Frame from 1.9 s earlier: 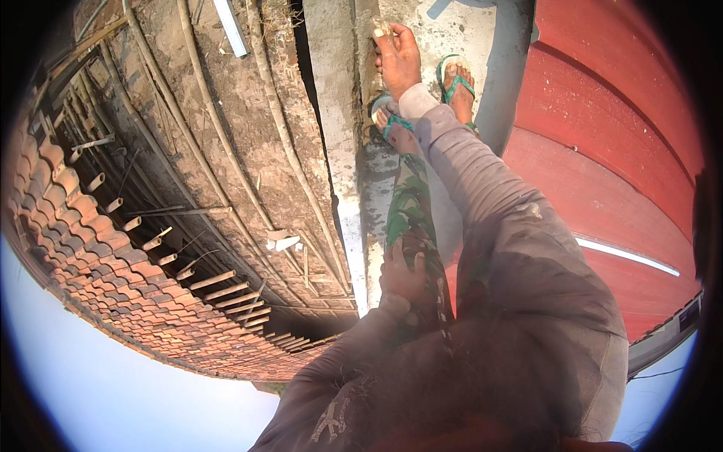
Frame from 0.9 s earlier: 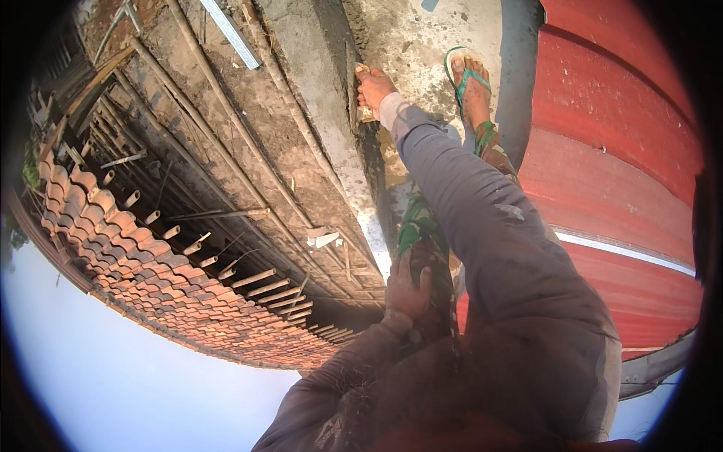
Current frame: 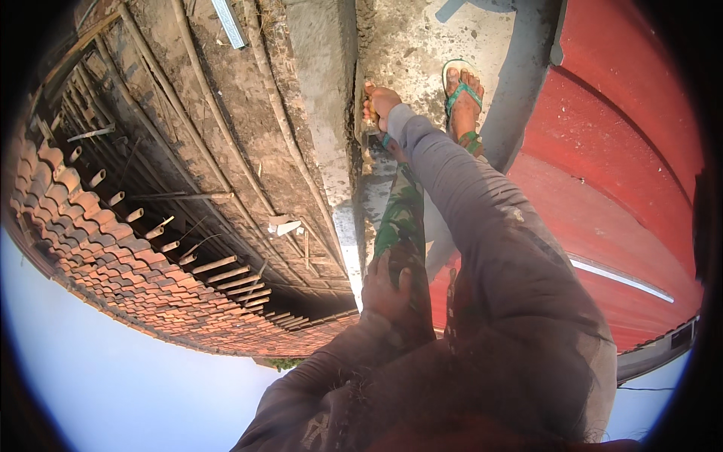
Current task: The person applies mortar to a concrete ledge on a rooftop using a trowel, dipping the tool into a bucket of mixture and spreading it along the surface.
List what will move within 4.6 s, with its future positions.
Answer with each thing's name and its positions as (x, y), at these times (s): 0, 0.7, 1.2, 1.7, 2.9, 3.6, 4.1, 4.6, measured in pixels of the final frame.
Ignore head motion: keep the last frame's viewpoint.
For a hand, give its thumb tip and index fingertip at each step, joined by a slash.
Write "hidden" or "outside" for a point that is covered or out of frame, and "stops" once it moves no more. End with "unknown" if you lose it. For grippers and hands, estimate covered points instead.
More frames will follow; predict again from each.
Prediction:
wooden plastering float: (364, 104) (365, 114) (480, 16) (478, 28) stops
pointed trowel with yellow handle: hidden hidden outside outside outside (407, 107) (398, 101) (410, 85)
left hand: (407, 273)/(387, 252) (404, 271)/(385, 252) (404, 264)/(383, 244) (378, 285)/(390, 282) (449, 292)/(425, 276) (444, 293)/(424, 278) (449, 294)/(429, 279) (453, 293)/(432, 277)
right hand: (363, 75)/(364, 85) (367, 98)/(371, 106) (481, 10)/(490, 10) outside (454, 33)/(456, 13) (424, 140)/(422, 121) (413, 140)/(414, 121) (417, 123)/(422, 107)

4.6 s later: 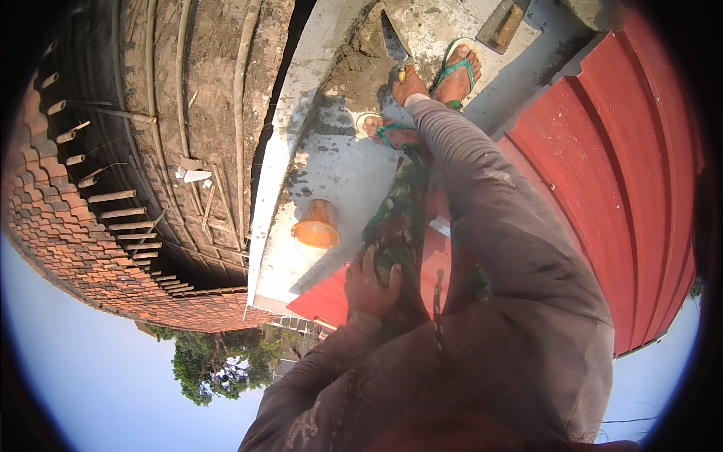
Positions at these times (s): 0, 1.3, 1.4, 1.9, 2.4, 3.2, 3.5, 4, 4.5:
pointed trowel with yellow handle: (399, 51) (547, 259) (534, 271) (574, 243) (514, 262) (601, 164) (637, 104) (577, 168) (626, 134)
left hand: (397, 269)/(374, 246) (246, 281)/(248, 274) (236, 273)/(243, 268) (258, 284)/(263, 278) (204, 253)/(211, 243) (234, 244)/(255, 206) (299, 237)/(289, 189) (334, 215)/(328, 202) (351, 347)/(350, 327)
right hand: (395, 84)/(405, 72) (517, 296)/(520, 292) (501, 303)/(505, 301) (542, 280)/(545, 276) (484, 297)/(487, 293) (596, 216)/(591, 206) (648, 168)/(636, 155) (577, 200)/(571, 191) (642, 186)/(633, 173)

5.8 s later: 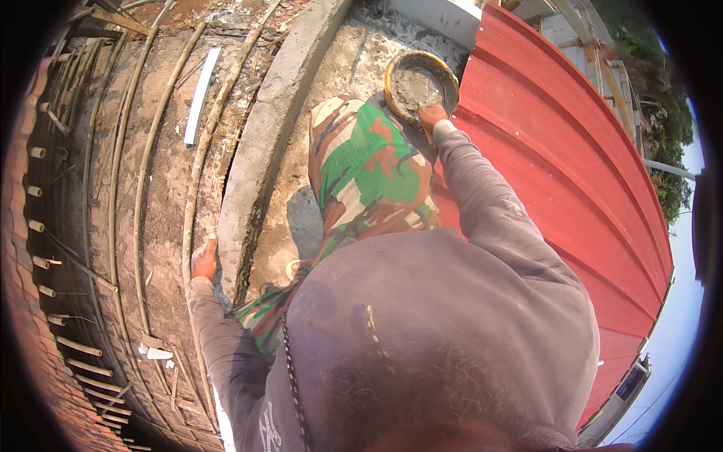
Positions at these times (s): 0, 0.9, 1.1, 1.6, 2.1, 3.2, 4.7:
pointed trowel with yellow handle: (423, 99) (403, 60) (372, 0) outside outside outside (362, 2)
left hand: (216, 240)/(210, 243) (199, 251)/(205, 253) (179, 277)/(184, 280) (194, 355)/(201, 353) (200, 360)/(211, 358) (200, 371)/(214, 366) (198, 362)/(211, 357)
right hand: (417, 111)/(417, 118) (406, 68)/(399, 71) (368, 4)/(363, 8) outside outside outside (374, 3)/(375, 12)

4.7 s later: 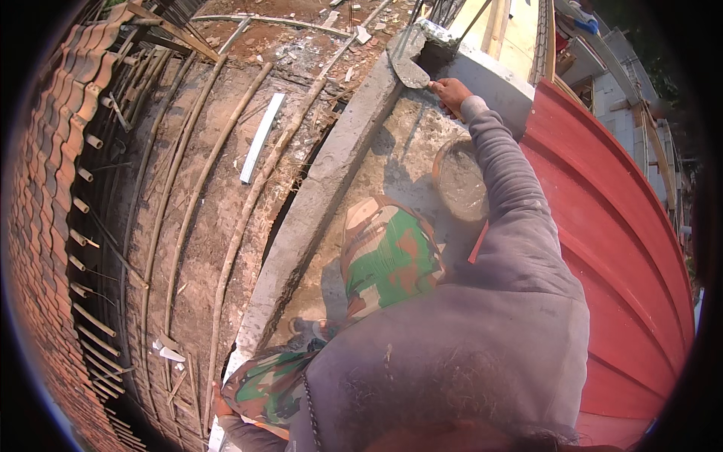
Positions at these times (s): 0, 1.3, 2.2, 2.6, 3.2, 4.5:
pointed trowel with yellow handle: (419, 79) (470, 189) (400, 85) (416, 82) (409, 95) (466, 179)
left hand: (211, 382)/(224, 380) (223, 316)/(224, 313) (212, 335)/(218, 335) (208, 358)/(214, 355) (251, 411)/(259, 410) (200, 328)/(204, 326)
right hand: (431, 82)/(432, 90) (468, 199)/(462, 203) (389, 95)/(389, 96) (429, 87)/(436, 88) (427, 96)/(435, 104) (472, 189)/(475, 195)

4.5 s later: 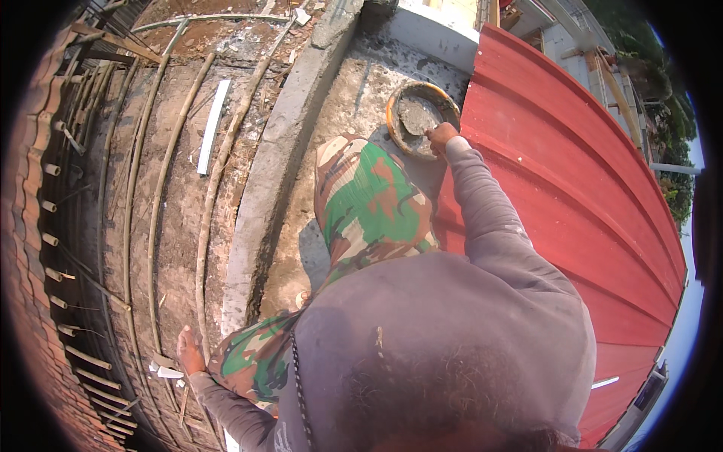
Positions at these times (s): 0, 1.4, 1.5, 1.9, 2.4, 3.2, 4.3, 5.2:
pointed trowel with yellow handle: (420, 123) (363, 6) outside (336, 68) (346, 43) (427, 118) (318, 79) (341, 58)
left hand: (184, 330)/(188, 328) (252, 402)/(251, 400) (254, 395)/(252, 393) (235, 405)/(225, 398) (184, 368)/(188, 363) (170, 302)/(174, 300) (211, 328)/(210, 328) (323, 354)/(277, 321)
right hand: (428, 131)/(431, 138) (365, 14)/(372, 22) (372, 5)/(378, 14) (349, 76)/(352, 83) (353, 43)/(340, 50) (431, 135)/(433, 130) (326, 78)/(317, 88) (355, 67)/(364, 71)

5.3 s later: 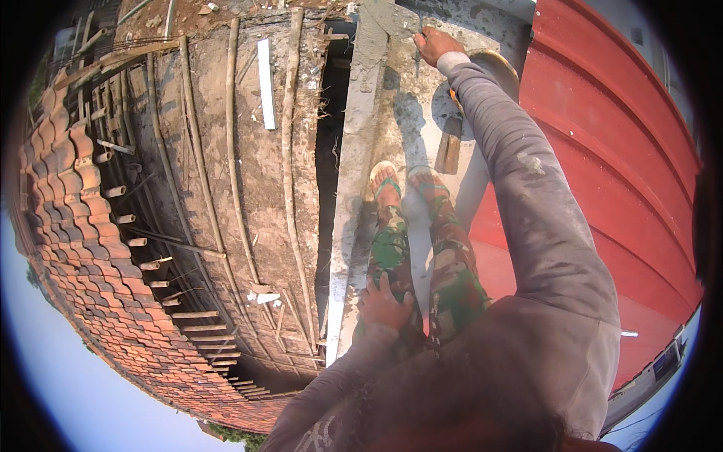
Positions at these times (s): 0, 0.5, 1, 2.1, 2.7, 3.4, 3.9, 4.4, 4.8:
pointed trowel with yellow handle: (401, 25) (480, 106) (479, 107) (392, 108) (387, 123) (392, 144) (475, 96) (472, 109) (363, 163)
left hand: (410, 297)/(383, 275) (399, 297)/(378, 276) (400, 296)/(380, 276) (407, 299)/(386, 281) (406, 300)/(385, 282) (403, 298)/(383, 280) (401, 301)/(383, 283) (409, 298)/(388, 280) (416, 306)/(395, 291)
right hand: (416, 42)/(424, 39) (483, 119)/(492, 121) (474, 121)/(472, 129) (413, 123)/(419, 118) (406, 127)/(414, 122) (412, 162)/(417, 157) (475, 108)/(478, 109) (466, 132)/(464, 132) (352, 188)/(363, 183)

